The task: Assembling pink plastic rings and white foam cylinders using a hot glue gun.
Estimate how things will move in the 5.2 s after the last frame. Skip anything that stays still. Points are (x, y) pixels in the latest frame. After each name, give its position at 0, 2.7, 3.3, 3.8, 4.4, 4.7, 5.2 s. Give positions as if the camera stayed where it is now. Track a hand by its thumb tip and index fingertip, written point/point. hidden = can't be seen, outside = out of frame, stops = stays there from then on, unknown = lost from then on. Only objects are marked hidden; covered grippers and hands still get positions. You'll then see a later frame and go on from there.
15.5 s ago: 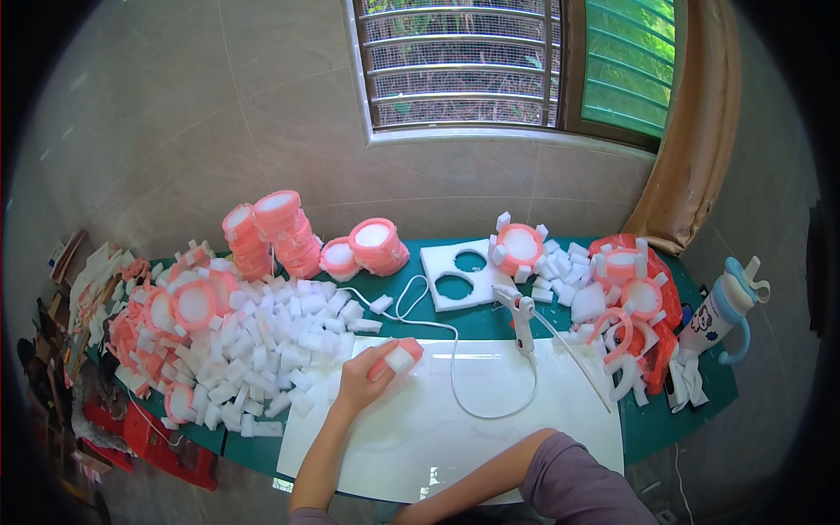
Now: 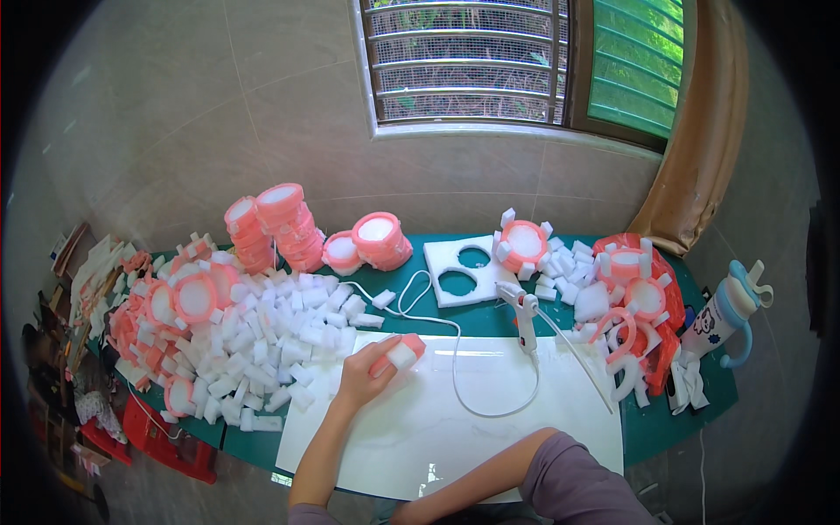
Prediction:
left hand: (395, 364)/(397, 337) (398, 363)/(400, 340) (399, 368)/(403, 346) (394, 364)/(396, 338) (388, 360)/(385, 330) (388, 359)/(383, 327) (395, 364)/(392, 332)

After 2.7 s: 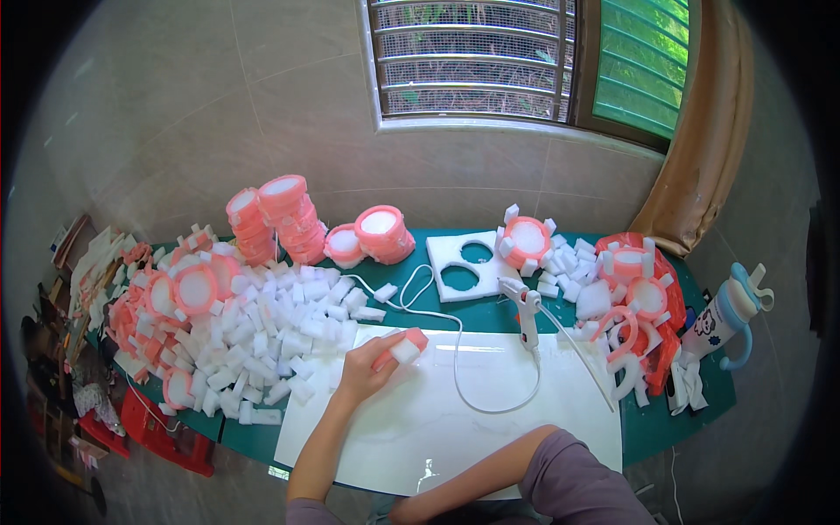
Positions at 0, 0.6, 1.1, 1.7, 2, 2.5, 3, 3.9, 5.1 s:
left hand: (395, 359)/(398, 335) (396, 363)/(400, 341) (391, 360)/(393, 333) (385, 355)/(382, 325) (385, 354)/(380, 322) (392, 359)/(389, 326) (395, 362)/(387, 324) (395, 361)/(393, 331) (393, 360)/(392, 333)

